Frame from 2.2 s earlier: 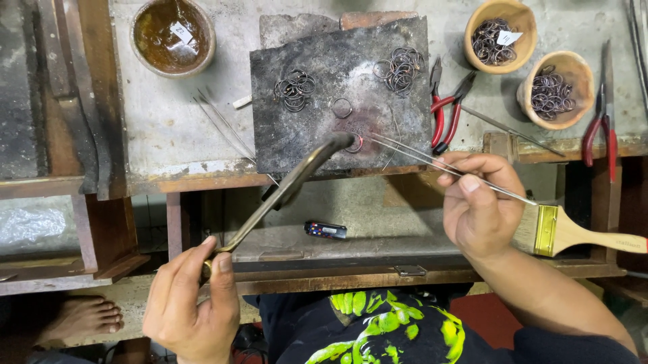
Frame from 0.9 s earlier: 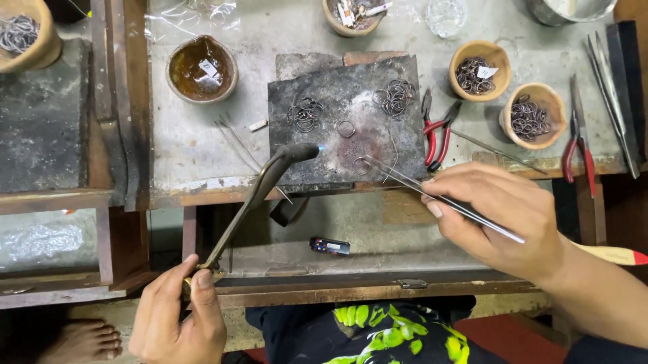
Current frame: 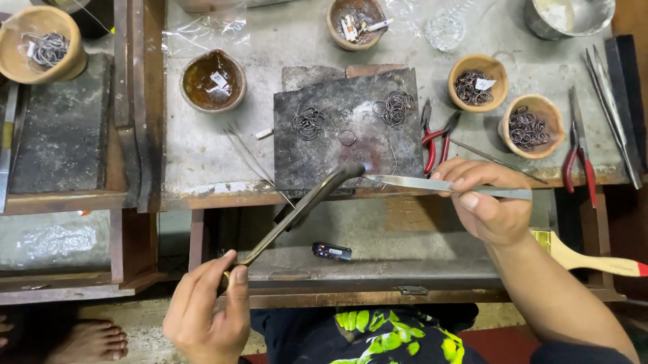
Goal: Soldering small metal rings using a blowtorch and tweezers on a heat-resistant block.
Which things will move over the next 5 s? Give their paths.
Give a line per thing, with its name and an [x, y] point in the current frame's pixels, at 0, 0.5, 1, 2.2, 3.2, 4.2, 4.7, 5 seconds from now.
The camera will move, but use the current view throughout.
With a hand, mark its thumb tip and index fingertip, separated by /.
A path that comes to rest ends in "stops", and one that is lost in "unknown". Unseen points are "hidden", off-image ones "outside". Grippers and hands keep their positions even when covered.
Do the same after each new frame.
brass blowtorch: [291, 217] [268, 213] [255, 211] [229, 209] [268, 215] [265, 210] [286, 209] [287, 206]
long steel tweezers: [448, 187] [470, 192] [481, 191] [480, 179] [449, 193] [444, 203] [442, 219] [460, 197]
small metal ring: [364, 177] [392, 185] [405, 183] hidden hidden hidden hidden hidden
small metal ring: [347, 138] [347, 138] [347, 138] [347, 138] [361, 161] [383, 146] [363, 162] [363, 162]
left hand: [240, 266]/[232, 257] [216, 270]/[213, 260] [211, 269]/[206, 258] [195, 271]/[186, 259] [216, 271]/[211, 260] [222, 270]/[213, 260] [240, 257]/[231, 249] [241, 256]/[233, 247]
right hand: [461, 199]/[457, 189] [486, 206]/[482, 197] [500, 205]/[496, 194] [473, 175]/[476, 166] [434, 186]/[438, 181] [427, 203]/[430, 197] [431, 223]/[431, 215] [456, 198]/[456, 190]

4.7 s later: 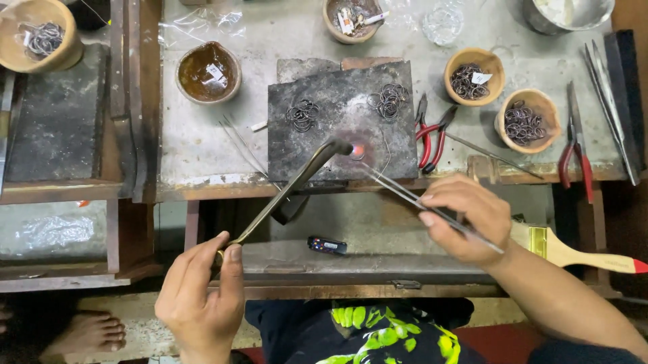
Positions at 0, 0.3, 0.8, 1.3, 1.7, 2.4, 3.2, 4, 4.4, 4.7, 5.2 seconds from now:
brass blowtorch: [278, 199] [279, 196] [270, 198] [280, 205] [262, 202] [262, 198] [273, 208] [243, 202] [243, 202] [250, 210] [261, 208]
long steel tweezers: [433, 210] [451, 188] [443, 196] [431, 203] [421, 197] [424, 194] [435, 198] [441, 197] [450, 197] [451, 192] [439, 182]
thin solder wire: [388, 155] [388, 155] [388, 155] [388, 155] [388, 155] [388, 155] [388, 155] [388, 155] [388, 155] [383, 168] [366, 171]
left hand: [231, 246]/[223, 237] [233, 244]/[225, 236] [228, 248]/[217, 241] [230, 253]/[222, 245] [216, 255]/[207, 247] [219, 252]/[212, 242] [235, 261]/[225, 251] [210, 270]/[200, 261] [208, 270]/[197, 259] [215, 271]/[206, 265] [223, 268]/[212, 259]
right hand: [423, 214]/[422, 206] [447, 189]/[448, 182] [435, 197]/[436, 189] [422, 207]/[425, 197] [414, 200]/[418, 193] [419, 199]/[421, 188] [431, 200]/[432, 191] [436, 197]/[438, 189] [442, 195]/[449, 189] [446, 190]/[442, 189] [434, 184]/[435, 177]

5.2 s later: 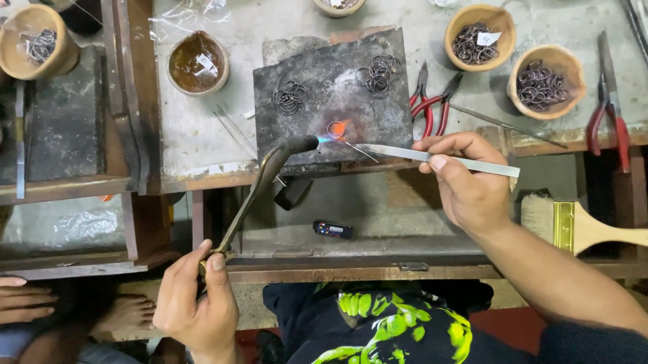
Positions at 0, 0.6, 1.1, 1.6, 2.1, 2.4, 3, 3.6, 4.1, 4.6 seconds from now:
brass blowtorch: [251, 195] [259, 191] [269, 192] [271, 190] [276, 187] [276, 187] [271, 188] [272, 186] [256, 184] [199, 186]
long steel tweezers: [437, 159] [435, 156] [434, 156] [433, 155] [432, 155] [432, 155] [439, 155] [452, 162] [443, 169] [426, 142]
thin solder wire: [361, 152] [359, 148] [360, 148] [359, 147] [359, 147] [359, 146] [367, 143] [378, 132] stops
left hand: [215, 255]/[207, 246] [220, 251]/[211, 241] [230, 249]/[221, 237] [231, 247]/[222, 235] [235, 243]/[226, 232] [236, 241]/[227, 230] [231, 245]/[222, 233] [232, 241]/[224, 230] [222, 240]/[212, 231] [177, 254]/[168, 246]
right hand: [433, 161]/[433, 153] [430, 158]/[431, 152] [430, 158]/[431, 150] [429, 157]/[430, 151] [430, 156]/[429, 150] [429, 156]/[429, 150] [438, 155]/[438, 148] [455, 162]/[446, 157] [441, 172]/[442, 161] [416, 146]/[420, 134]

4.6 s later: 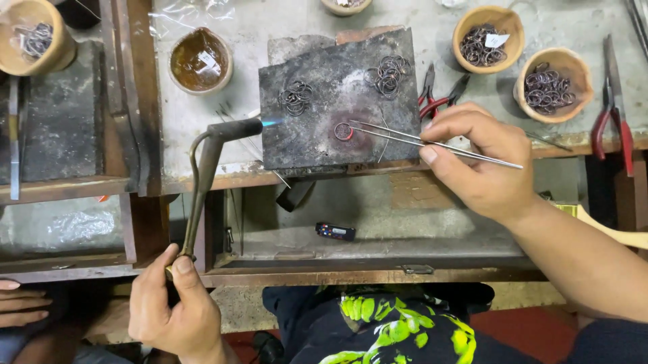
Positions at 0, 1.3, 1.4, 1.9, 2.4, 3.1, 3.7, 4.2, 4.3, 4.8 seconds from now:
brass blowtorch: [201, 187] [212, 191] [219, 193] [234, 194] [225, 191] [228, 193] [233, 194] [242, 195] stops
long steel tweezers: [436, 145] [453, 130] [455, 135] [441, 149] [433, 156] [415, 192] [433, 179] [442, 159] [438, 155] [448, 152]
small metal ring: hidden [362, 126] [363, 126] [344, 128] [343, 127] [346, 132] [351, 133] [347, 137] [346, 134] [336, 124]
left hand: [179, 258]/[170, 249] [186, 256]/[179, 246] [190, 257]/[182, 247] [202, 254]/[194, 245] [194, 254]/[187, 246] [196, 254]/[191, 244] [199, 253]/[192, 244] [206, 253]/[198, 244] stops
right hand: [426, 149]/[429, 137] [455, 127]/[453, 122] [449, 133]/[448, 126] [437, 147]/[436, 138] [424, 160]/[427, 147] [409, 204]/[414, 195] [423, 181]/[427, 169] [430, 159]/[431, 152] [427, 157]/[429, 149] [442, 152]/[441, 144]

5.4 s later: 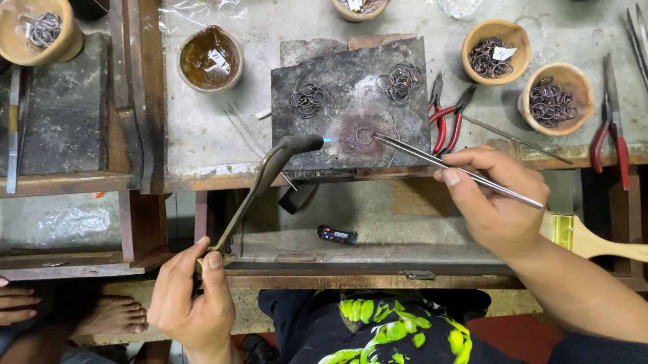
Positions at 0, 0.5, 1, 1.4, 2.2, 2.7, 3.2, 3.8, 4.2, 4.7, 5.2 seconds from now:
brass blowtorch: [252, 194] [255, 195] [253, 194] [252, 195] [273, 195] [262, 194] [265, 192] [266, 186] [267, 187] [251, 188] [265, 194]
long steel tweezers: [459, 171] [443, 150] [444, 172] [440, 172] [433, 184] [431, 182] [446, 166] [442, 160] [442, 160] [444, 165] [456, 164]
left hand: [213, 252]/[204, 243] [214, 253]/[206, 242] [214, 252]/[205, 243] [213, 253]/[205, 243] [230, 247]/[222, 236] [219, 250]/[212, 239] [222, 248]/[214, 238] [224, 243]/[216, 232] [225, 243]/[216, 232] [209, 251]/[201, 238] [221, 250]/[213, 238]
right hand: [448, 169]/[448, 159] [438, 154]/[435, 140] [443, 174]/[438, 168] [439, 175]/[433, 168] [431, 189]/[428, 178] [432, 188]/[428, 176] [444, 169]/[439, 162] [442, 163]/[436, 157] [442, 163]/[435, 156] [444, 168]/[439, 160] [461, 162]/[451, 156]

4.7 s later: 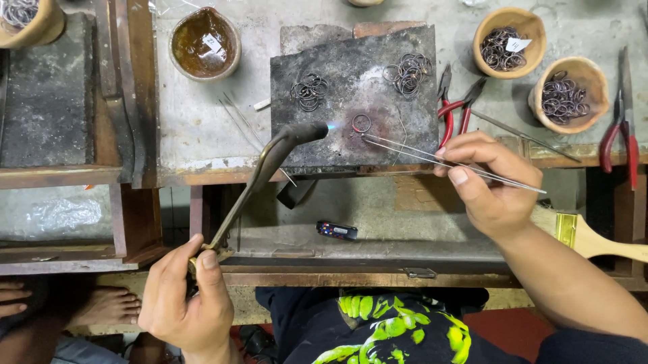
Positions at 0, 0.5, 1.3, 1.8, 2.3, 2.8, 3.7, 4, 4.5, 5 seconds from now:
brass blowtorch: [249, 186] [265, 191] [245, 195] [247, 194] [233, 192] [233, 192] [239, 192] stops
long steel tweezers: [454, 165] [465, 164] [465, 156] [460, 153] [468, 154] [467, 155] [462, 163] stops
left hand: [206, 252]/[197, 238] [219, 251]/[210, 238] [205, 257]/[197, 244] [203, 257]/[197, 244] [193, 258]/[187, 246] [195, 258]/[188, 246] [197, 257]/[193, 247] stops
right hand: [453, 169]/[448, 159] [471, 162]/[460, 155] [454, 161]/[460, 150] [450, 158]/[454, 147] [460, 159]/[462, 147] [458, 158]/[460, 149] [454, 167]/[456, 157] [454, 162]/[455, 153] stops

